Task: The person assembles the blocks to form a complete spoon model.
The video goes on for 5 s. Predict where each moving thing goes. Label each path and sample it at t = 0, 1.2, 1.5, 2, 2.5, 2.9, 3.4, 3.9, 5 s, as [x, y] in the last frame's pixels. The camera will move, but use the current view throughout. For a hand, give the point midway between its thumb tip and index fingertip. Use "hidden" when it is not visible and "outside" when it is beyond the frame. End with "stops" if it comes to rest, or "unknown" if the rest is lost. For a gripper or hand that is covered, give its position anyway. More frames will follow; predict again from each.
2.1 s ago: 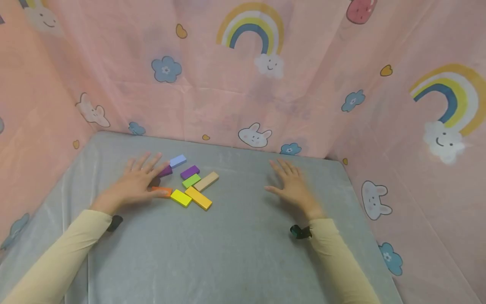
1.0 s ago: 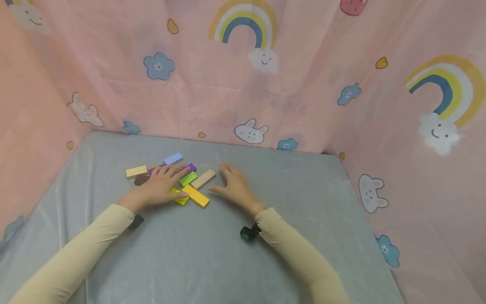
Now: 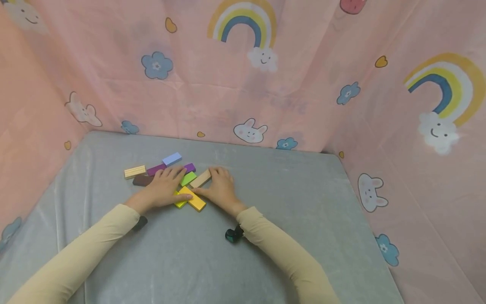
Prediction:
long plain wooden block: [200, 179] [214, 174] [226, 177] [243, 184] [250, 187] [248, 186] [248, 189] [247, 192] [247, 194]
right hand: [209, 178] [221, 174] [233, 177] [250, 183] [258, 186] [257, 186] [256, 188] [256, 192] [256, 194]

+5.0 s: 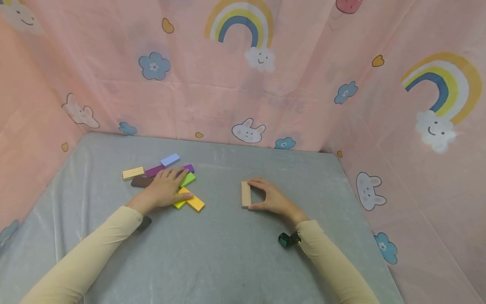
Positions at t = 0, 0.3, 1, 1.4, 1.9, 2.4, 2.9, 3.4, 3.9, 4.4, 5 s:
bright purple block: [189, 168] [189, 168] [189, 168] [189, 168] [189, 168] [189, 168] [185, 170] [184, 169] [196, 166] [219, 167] [239, 170]

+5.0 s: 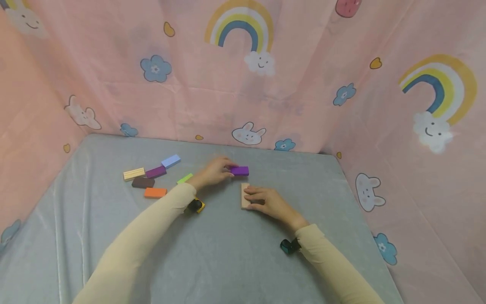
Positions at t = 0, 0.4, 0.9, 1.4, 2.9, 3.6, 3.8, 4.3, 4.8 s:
bright purple block: [239, 171] [245, 175] stops
long golden-yellow block: [201, 207] [201, 207] [201, 207] [201, 207] [201, 207] [201, 207] [201, 207] [201, 207] [191, 201]
left hand: [243, 171] [248, 175] [249, 178] [249, 179] [242, 178] [213, 176] [202, 176] [191, 188] [190, 189]

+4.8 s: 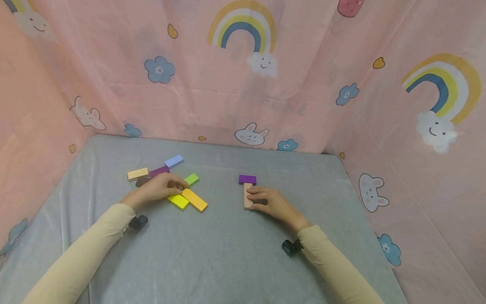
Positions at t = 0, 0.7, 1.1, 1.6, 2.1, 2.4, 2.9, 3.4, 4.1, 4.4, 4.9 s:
long golden-yellow block: [194, 199] [194, 199] [194, 199] [195, 199] [196, 197] [201, 194] [210, 187] [222, 177] [237, 167] [240, 167] [247, 168]
left hand: [193, 188] [194, 190] [195, 191] [195, 191] [195, 191] [198, 190] [208, 184] [219, 175] [234, 165] [238, 164] [245, 167]

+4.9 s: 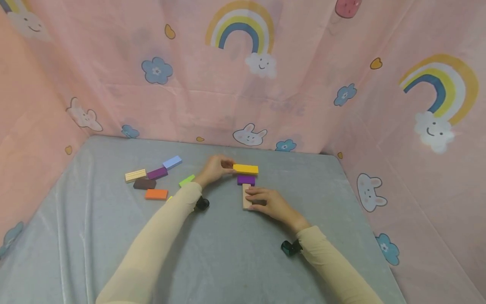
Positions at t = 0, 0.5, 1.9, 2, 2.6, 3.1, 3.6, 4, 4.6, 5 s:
left hand: [243, 168] [244, 169] [244, 172] [244, 172] [243, 173] [243, 173] [242, 172] [237, 170] [207, 173] [198, 180]

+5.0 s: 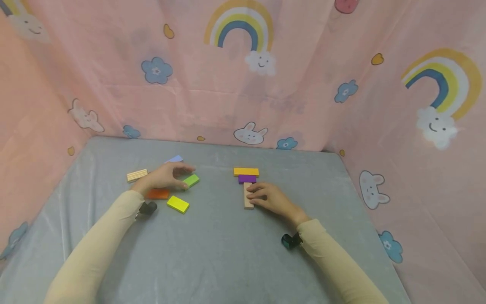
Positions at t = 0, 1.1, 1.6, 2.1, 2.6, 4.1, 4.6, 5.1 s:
lime green block: [191, 181] [190, 181] [191, 182] [194, 181] [215, 186] [249, 217] stops
left hand: [199, 179] [199, 182] [199, 183] [202, 183] [222, 187] [255, 219] stops

